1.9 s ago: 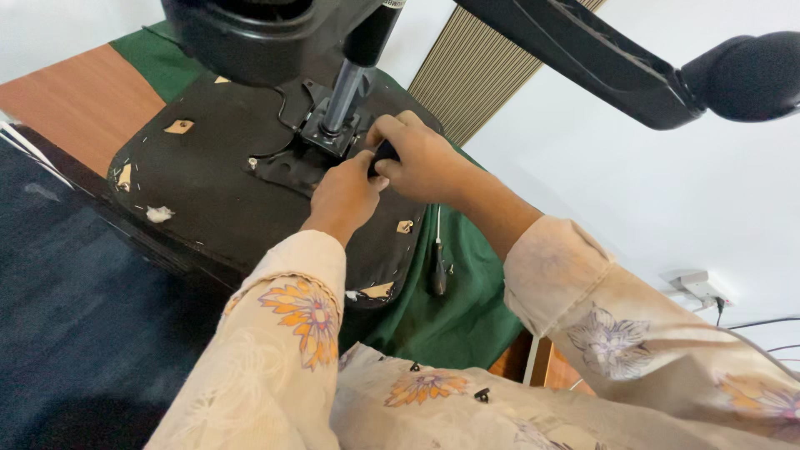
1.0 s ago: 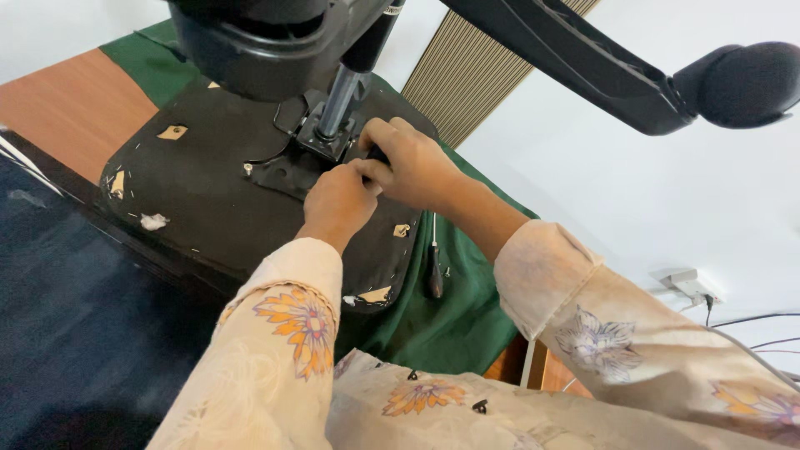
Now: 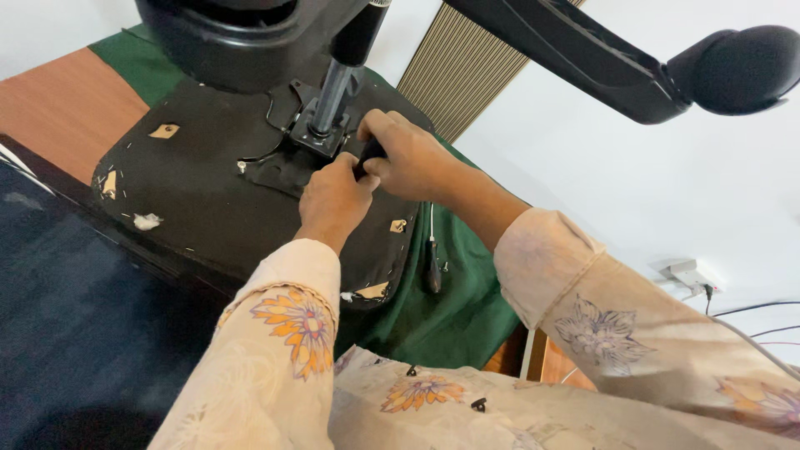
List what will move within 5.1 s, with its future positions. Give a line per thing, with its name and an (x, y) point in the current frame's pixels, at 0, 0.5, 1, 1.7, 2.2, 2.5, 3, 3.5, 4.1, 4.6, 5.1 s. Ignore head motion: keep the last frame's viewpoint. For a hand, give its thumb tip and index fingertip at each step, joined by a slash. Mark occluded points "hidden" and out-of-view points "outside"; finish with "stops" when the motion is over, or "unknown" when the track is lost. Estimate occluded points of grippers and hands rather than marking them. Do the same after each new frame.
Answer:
large black and blue screwdriver: (366, 160) (366, 162) (365, 162) (366, 165) (369, 168) (369, 176) (368, 176) (366, 176) (364, 178) stops
left hand: (376, 178)/(358, 170) (374, 178)/(360, 169) (373, 179)/(358, 162) (370, 187)/(356, 172) (363, 194)/(357, 170) (327, 231)/(327, 213) (327, 234)/(327, 219) (325, 243)/(327, 232) stops
right hand: (367, 167)/(365, 135) (369, 170)/(365, 144) (368, 171)/(370, 144) (362, 169)/(370, 144) (370, 170)/(377, 146) (371, 164)/(381, 144) (381, 171)/(380, 144) (368, 157)/(388, 152) (378, 170)/(382, 147) (365, 170)/(382, 154) (370, 172)/(390, 157)

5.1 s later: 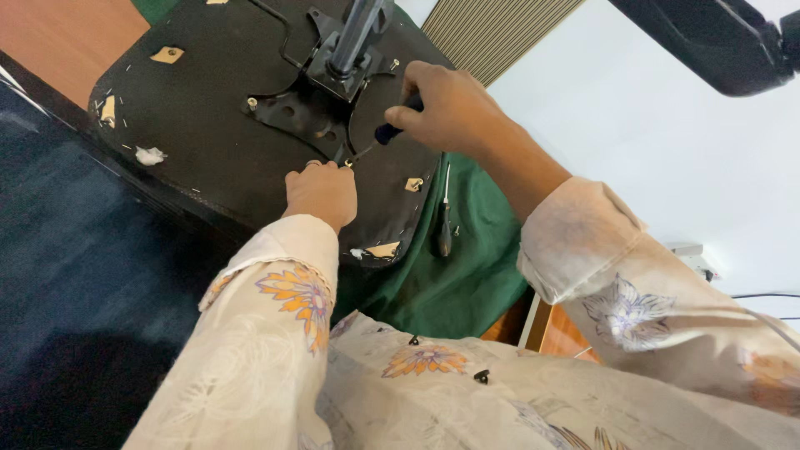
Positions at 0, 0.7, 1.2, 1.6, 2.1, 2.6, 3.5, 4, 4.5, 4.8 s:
black office chair: (298, 90) (298, 90) (298, 90) (298, 90) (298, 90) (298, 90) (331, 100) (356, 96) (344, 77) (343, 87)
large black and blue screwdriver: (388, 131) (385, 133) (392, 133) (391, 136) (396, 106) (398, 107) (405, 143) (454, 144) (455, 275) (437, 285)
left hand: (339, 195)/(341, 187) (342, 194)/(343, 183) (340, 195)/(342, 184) (355, 182)/(352, 169) (393, 123)/(384, 116) (400, 132)/(390, 116) (309, 217)/(310, 207) (236, 178)/(198, 151) (266, 162)/(230, 188) (260, 161)/(249, 178)
right hand: (397, 119)/(419, 104) (389, 119)/(406, 104) (394, 108)/(421, 105) (400, 129)/(413, 87) (400, 122)/(400, 91) (391, 110)/(414, 90) (407, 133)/(420, 104) (467, 131)/(495, 116) (467, 235)/(461, 247) (442, 228)/(426, 241)

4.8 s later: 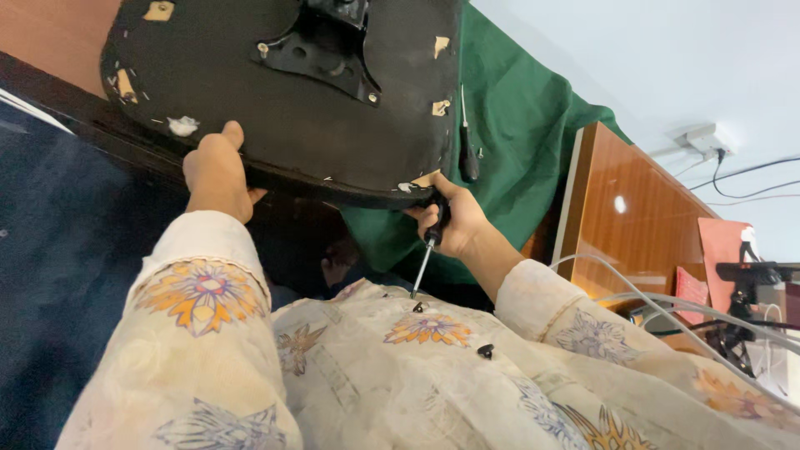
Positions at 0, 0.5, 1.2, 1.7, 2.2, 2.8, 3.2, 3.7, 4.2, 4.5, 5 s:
black office chair: (302, 25) (286, 31) (251, 39) (185, 66) (170, 75) stops
large black and blue screwdriver: (435, 230) (437, 216) (420, 228) (379, 157) (277, 201) (250, 208) (260, 196) (305, 158) (323, 160) (325, 160) (329, 165)
small dark-handled screwdriver: (466, 144) (466, 144) (466, 144) (466, 144) (466, 144) (466, 144) (466, 144) (416, 109) (378, 118) (352, 145) (352, 145)
left hand: (232, 122)/(228, 140) (258, 140)/(255, 155) (215, 164)/(184, 187) (383, 177)/(355, 179) (301, 196)/(290, 213) (280, 197)/(287, 204) (284, 193)/(286, 201) (321, 164)/(310, 178) (337, 167)/(322, 181) (340, 170)/(324, 182) (344, 174)/(324, 180)
right hand: (436, 171)/(419, 187) (451, 159)/(445, 172) (409, 183)/(413, 190) (404, 101)/(386, 114) (404, 153)/(388, 170) (415, 132)/(414, 121) (413, 129)/(413, 115) (406, 142)/(405, 121) (448, 110)/(445, 98) (454, 137)/(451, 128) (436, 155)/(439, 142)

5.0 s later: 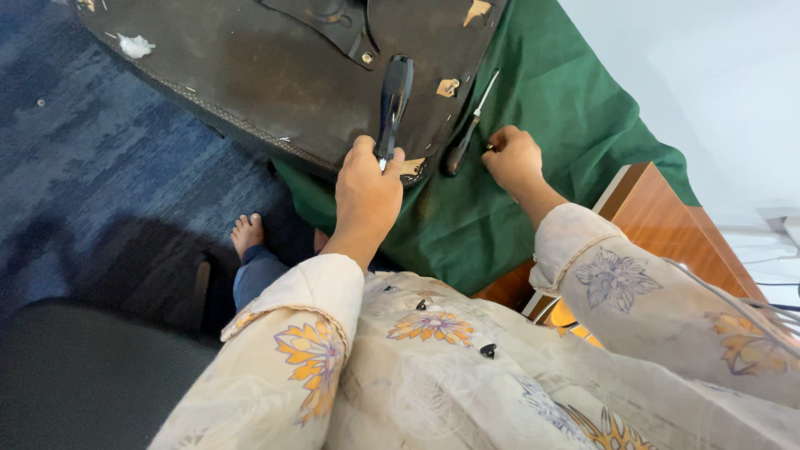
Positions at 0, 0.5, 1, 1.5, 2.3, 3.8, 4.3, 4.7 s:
black office chair: (305, 19) (305, 19) (305, 19) (305, 19) (305, 19) (305, 19) (305, 19) (405, 36)
large black and blue screwdriver: (386, 138) (388, 138) (386, 140) (372, 146) (351, 145) (352, 135) (442, 153) (465, 191)
silver bolt: hidden hidden hidden hidden hidden (442, 121) (506, 116) (506, 116)
left hand: (399, 151)/(376, 151) (401, 153)/(377, 150) (401, 157)/(379, 157) (387, 164)/(361, 157) (366, 160)/(345, 160) (371, 153)/(343, 143) (388, 167)/(363, 164) (313, 129)/(290, 118)
right hand: (487, 154)/(494, 141) (484, 174)/(487, 167) (495, 194)/(497, 187) (492, 187)/(497, 186) (410, 115)/(413, 103) (445, 108)/(446, 106) (473, 111)/(458, 124) (490, 162)/(479, 169)

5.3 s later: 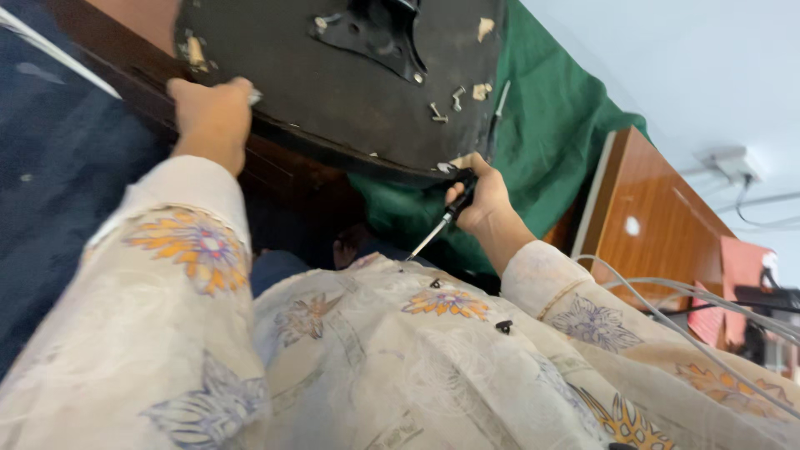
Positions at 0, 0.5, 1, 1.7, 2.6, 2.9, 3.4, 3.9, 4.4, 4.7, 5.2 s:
black office chair: (352, 18) (356, 7) (357, 15) (342, 31) (351, 13) (356, 22) (360, 30) (353, 34) (372, 27) (331, 6) (331, 6)
large black and blue screwdriver: (458, 205) (474, 199) (490, 186) (514, 168) (471, 208) (468, 210) (493, 184) (494, 176) (501, 162) (482, 144) (411, 60)
small dark-handled screwdriver: (496, 122) hidden hidden (502, 127) (496, 164) (494, 169) (509, 139) (494, 115) (485, 117) (415, 97) (415, 97)
left hand: (248, 90)/(184, 91) (245, 95)/(212, 98) (265, 120)/(252, 120) (243, 132)/(232, 137) (253, 111)/(225, 123) (268, 114)/(250, 119) (326, 160)/(314, 164) (337, 174)/(324, 180) (326, 146)/(289, 119) (358, 142)/(342, 113) (349, 139)/(349, 100)
right hand: (475, 152)/(461, 165) (481, 154)/(480, 159) (498, 139)/(495, 145) (492, 143)/(506, 143) (487, 159)/(483, 168) (490, 159)/(481, 168) (507, 133)/(504, 144) (483, 124)/(485, 136) (469, 129)/(486, 144) (468, 76)/(472, 98) (429, 9)/(432, 32)

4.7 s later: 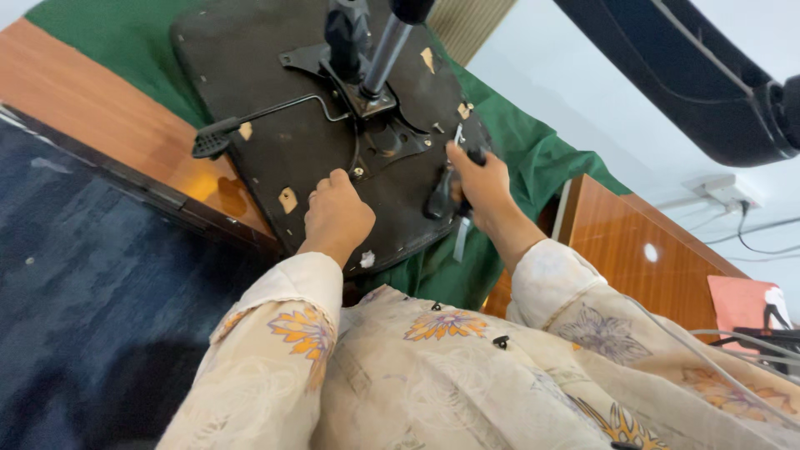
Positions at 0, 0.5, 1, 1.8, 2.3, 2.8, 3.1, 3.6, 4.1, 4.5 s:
large black and blue screwdriver: (469, 198) (400, 137) (395, 133) (369, 126) (370, 118) (377, 122) (379, 123) (386, 124) (381, 122) (378, 125)
left hand: (355, 206)/(338, 181) (347, 205)/(344, 169) (348, 204)/(342, 168) (356, 175)/(356, 144) (360, 184)/(357, 153) (355, 191)/(357, 152) stops
right hand: (449, 142)/(455, 159) (412, 98)/(415, 112) (404, 99)/(407, 108) (365, 121)/(370, 85) (366, 108)/(372, 91) (378, 113)/(380, 85) (387, 122)/(382, 89) (393, 117)/(398, 88) (375, 129)/(383, 95) (383, 117)/(379, 91)

